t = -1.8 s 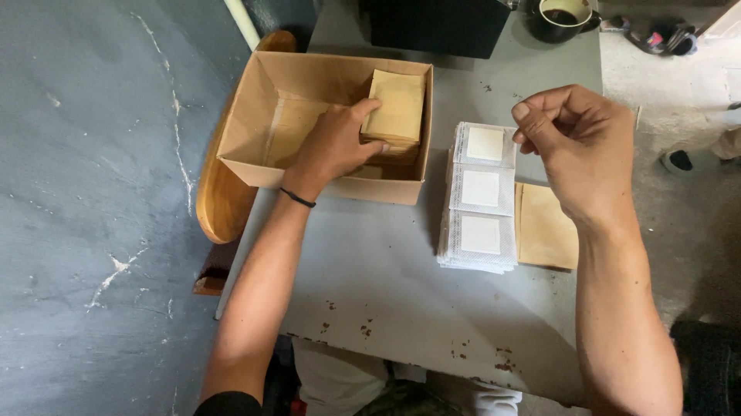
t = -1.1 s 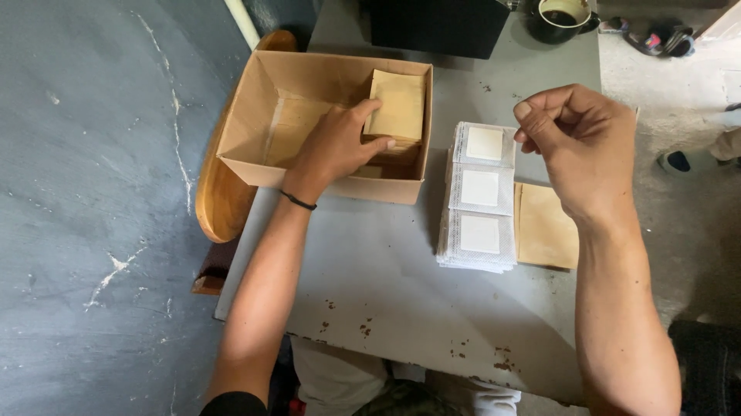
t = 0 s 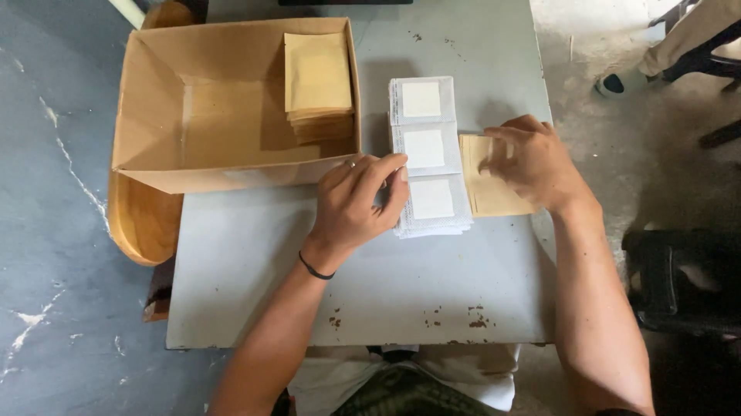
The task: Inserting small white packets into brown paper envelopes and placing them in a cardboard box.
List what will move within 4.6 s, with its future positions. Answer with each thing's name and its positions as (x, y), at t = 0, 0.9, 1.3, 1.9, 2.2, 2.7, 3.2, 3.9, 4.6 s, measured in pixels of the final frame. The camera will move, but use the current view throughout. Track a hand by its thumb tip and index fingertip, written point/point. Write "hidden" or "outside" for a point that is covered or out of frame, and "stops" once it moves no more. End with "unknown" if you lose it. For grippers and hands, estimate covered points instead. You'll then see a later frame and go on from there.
brown paper envelope: (491, 179) (502, 179) (468, 171) (377, 145) (331, 117) (333, 129) (310, 132) (322, 134) (322, 138)
left hand: (400, 167)/(407, 159) (392, 167)/(402, 158) (390, 165)/(391, 156) (383, 157)/(372, 182) (349, 140)/(352, 162) (348, 140)/(347, 159) (383, 162)/(382, 131) (389, 170)/(389, 158) (388, 168)/(386, 161)
right hand: (496, 164)/(484, 131) (504, 143)/(500, 142) (495, 96)/(491, 103) (411, 95)/(418, 37) (379, 173)/(369, 149) (395, 189)/(400, 160) (389, 168)/(385, 159) (411, 161)/(390, 155) (408, 169)/(392, 147)

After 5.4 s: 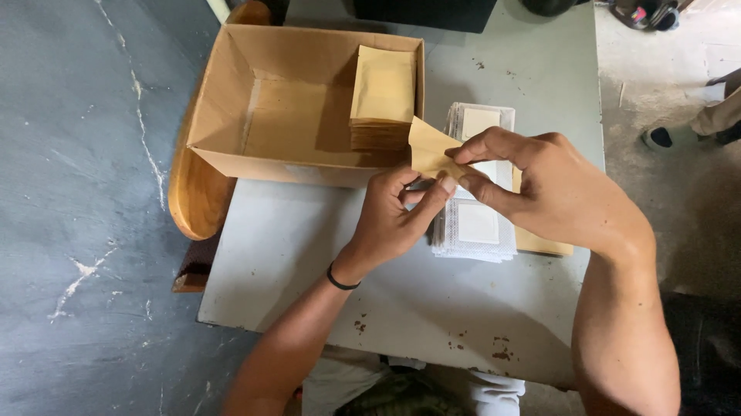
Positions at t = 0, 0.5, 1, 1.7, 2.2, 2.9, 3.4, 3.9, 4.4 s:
brown paper envelope: (441, 153) (432, 147) (425, 152) (435, 119) (445, 125) (450, 129) (449, 127) (445, 132) (390, 144)
left hand: (450, 184)/(436, 205) (441, 178)/(450, 178) (439, 183)/(446, 179) (386, 143)/(379, 161) (392, 146)/(392, 157) (396, 147)/(398, 156) (381, 143)/(388, 159) (374, 139)/(380, 133) (340, 128)/(373, 95)
right hand: (469, 180)/(460, 163) (476, 176)/(447, 177) (465, 179)/(442, 166) (486, 118)/(482, 115) (497, 113)/(501, 112) (499, 128)/(492, 120) (501, 127)/(485, 126) (493, 170)/(465, 140) (401, 263)/(392, 196)

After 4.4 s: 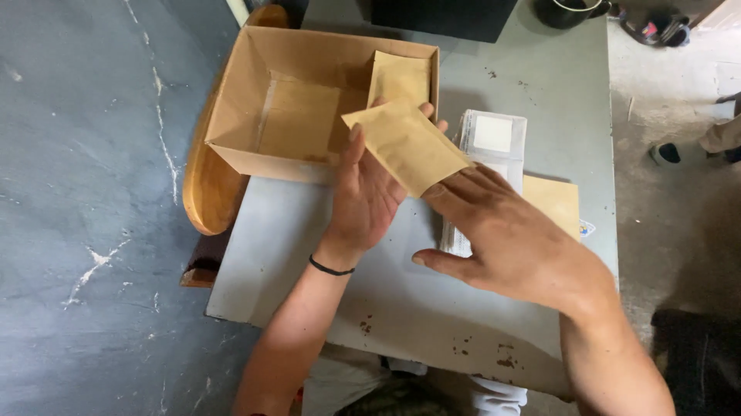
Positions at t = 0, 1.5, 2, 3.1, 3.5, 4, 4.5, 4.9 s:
brown paper envelope: (408, 146) (375, 148) (378, 146) (378, 146) (377, 145) (386, 95) (389, 75) (380, 86)
small white packet: (493, 134) (493, 134) (497, 131) (499, 130) (505, 131) (519, 113) (471, 121) (444, 149)
left hand: (360, 128)/(393, 97) (369, 129)/(396, 117) (373, 132)/(400, 120) (375, 132)/(402, 122) (374, 131)/(403, 122) (387, 74)/(402, 65) (385, 52)/(427, 41) (376, 68)/(427, 59)
right hand: (414, 262)/(407, 196) (503, 133)/(486, 123) (499, 147)/(514, 112) (497, 154)/(509, 120) (497, 134)/(510, 114) (510, 121)/(519, 111) (465, 135)/(461, 110) (447, 138)/(437, 136)

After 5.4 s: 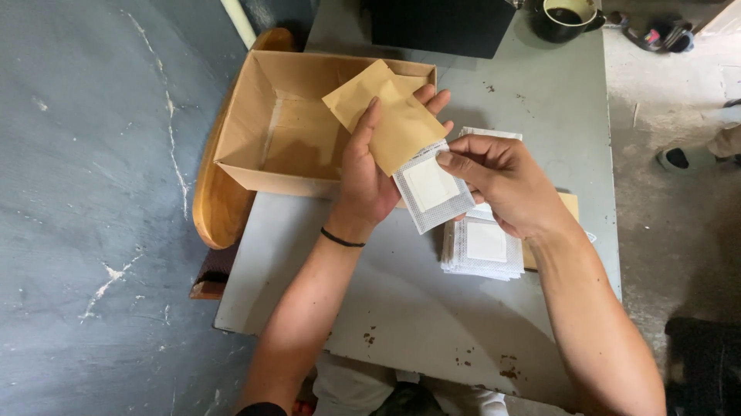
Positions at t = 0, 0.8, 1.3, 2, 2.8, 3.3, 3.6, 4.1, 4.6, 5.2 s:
brown paper envelope: (384, 117) (388, 111) (386, 102) (381, 118) (381, 122) (380, 121) (380, 120) (379, 120) (397, 100) (421, 75)
small white packet: (432, 185) (432, 185) (430, 176) (435, 178) (436, 174) (436, 176) (436, 176) (436, 175) (449, 169) (470, 144)
left hand: (378, 100)/(432, 92) (387, 106)/(441, 97) (394, 109)/(453, 103) (349, 97)/(351, 53) (343, 99)/(350, 63) (343, 100)/(352, 60) (340, 100)/(351, 57) (341, 100)/(353, 57) (351, 107)/(364, 55) (435, 131)/(413, 84)
right hand: (441, 159)/(435, 171) (433, 180)/(439, 160) (436, 172)/(460, 153) (435, 172)/(450, 149) (431, 175)/(447, 136) (431, 176)/(444, 147) (428, 177)/(432, 150) (427, 177)/(432, 150) (452, 159)/(452, 135) (482, 129)/(443, 133)

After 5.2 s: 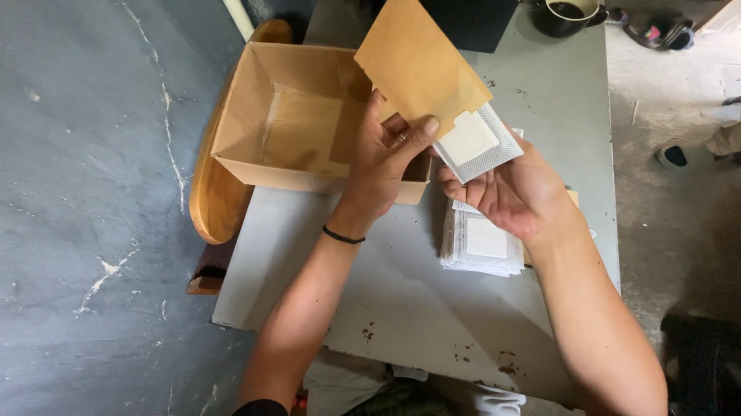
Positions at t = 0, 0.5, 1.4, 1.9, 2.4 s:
brown paper envelope: (421, 67) (396, 81) (381, 109) (383, 112) (385, 113)
small white packet: (470, 139) (454, 144) (432, 160) stops
left hand: (436, 124)/(414, 76) (414, 114)/(420, 104) (360, 95)/(404, 62) (364, 95)/(405, 64) (365, 95)/(409, 66)
right hand: (482, 123)/(443, 127) (449, 140)/(442, 145) (439, 141)/(436, 167) (437, 143)/(428, 164) (436, 142)/(429, 165)

